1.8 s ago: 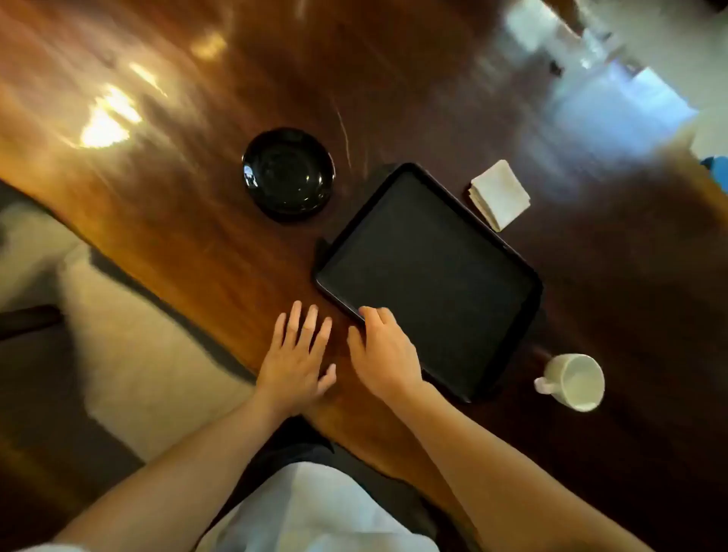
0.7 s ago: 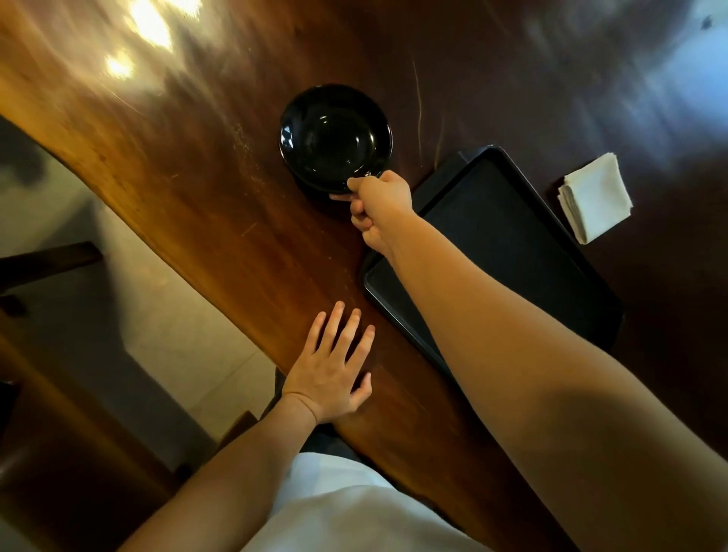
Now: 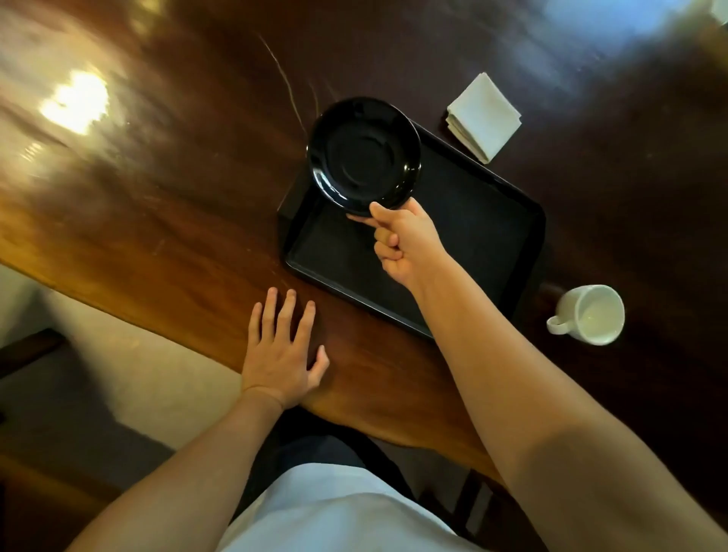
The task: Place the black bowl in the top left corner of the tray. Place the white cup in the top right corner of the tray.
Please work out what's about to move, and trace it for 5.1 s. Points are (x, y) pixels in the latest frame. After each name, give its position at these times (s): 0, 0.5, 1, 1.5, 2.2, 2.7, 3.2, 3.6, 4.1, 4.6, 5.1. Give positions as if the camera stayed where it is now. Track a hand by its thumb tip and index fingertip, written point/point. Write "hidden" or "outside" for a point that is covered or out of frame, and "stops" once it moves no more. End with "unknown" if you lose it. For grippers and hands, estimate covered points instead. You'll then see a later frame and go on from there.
shallow black bowl: (364, 157) (406, 165) (386, 163) stops
white cup: (591, 314) (591, 314) (591, 314) (591, 314) (591, 314) (591, 314) (601, 318) (598, 309) (593, 273) (507, 222) (500, 219)
left hand: (322, 350)/(306, 307) (319, 348)/(303, 305) (320, 347)/(305, 304) (320, 349)/(303, 307) (321, 346)/(303, 303) (317, 341)/(294, 299) (327, 346)/(304, 302) stops
right hand: (377, 212)/(374, 203) (405, 217)/(407, 206) (388, 211)/(387, 203) (408, 228)/(399, 226) (481, 298)/(464, 296) (547, 336)/(532, 337) (565, 321)/(551, 325) (566, 326)/(553, 324) (562, 301)/(552, 301) (488, 255)/(476, 256) (478, 252)/(467, 255)

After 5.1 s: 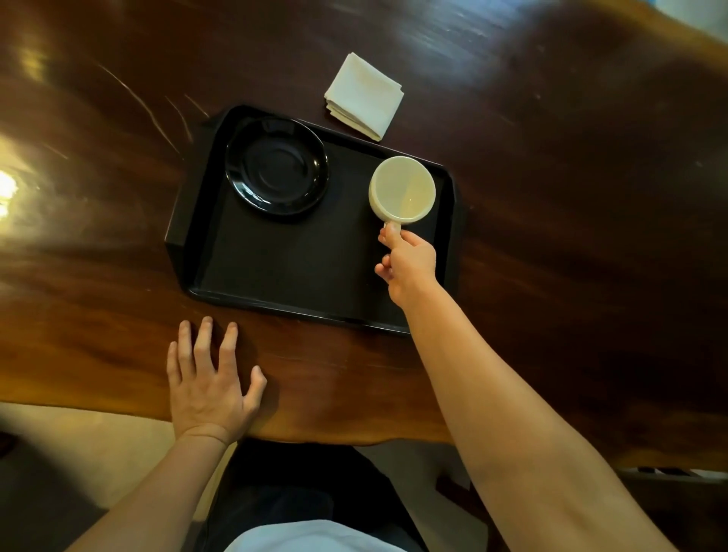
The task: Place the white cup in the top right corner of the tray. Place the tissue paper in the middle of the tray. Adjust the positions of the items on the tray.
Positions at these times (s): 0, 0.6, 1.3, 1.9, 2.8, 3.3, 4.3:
folded white tissue paper: (364, 97) (364, 97) (359, 89) (359, 95) (330, 261) (336, 275) (336, 266)
left hand: (257, 367)/(226, 328) (270, 356)/(227, 320) (267, 357)/(223, 324) (268, 352)/(224, 323) stops
right hand: (388, 228)/(381, 234) (434, 170)/(429, 171) (367, 107)/(385, 114) (370, 113)/(381, 111) (350, 287)/(348, 266) (355, 312)/(361, 304) (354, 310)/(347, 312)

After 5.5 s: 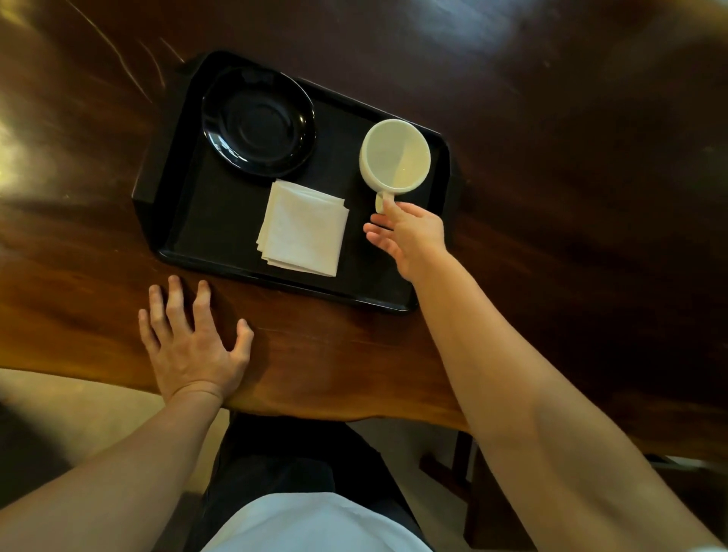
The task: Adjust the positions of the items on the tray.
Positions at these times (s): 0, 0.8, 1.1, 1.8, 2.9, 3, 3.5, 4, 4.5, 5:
white cup: (395, 157) (430, 148) stops
folded white tissue paper: (304, 228) (304, 228) (304, 228) (304, 228) (304, 228) (304, 228) (304, 227) (315, 222) (340, 225) (339, 223)
right hand: (383, 200)/(385, 207) (408, 185)/(408, 195) (411, 184)/(414, 197) (287, 180)/(295, 194) (290, 168)/(291, 170) (303, 181)/(306, 177) (317, 221)/(334, 190) (351, 224)/(356, 215) (374, 233)/(381, 223) (331, 268)/(354, 232)

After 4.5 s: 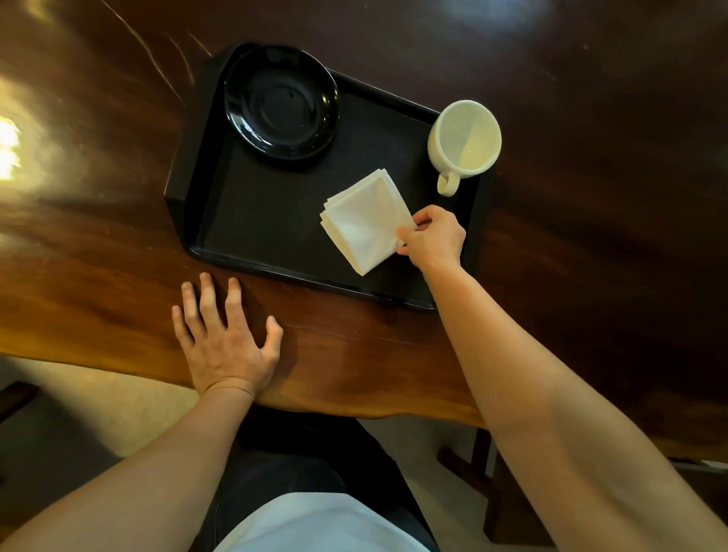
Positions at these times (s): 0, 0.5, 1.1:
right hand: (402, 228)/(410, 219) (358, 265)/(381, 228) (354, 249)/(379, 215)

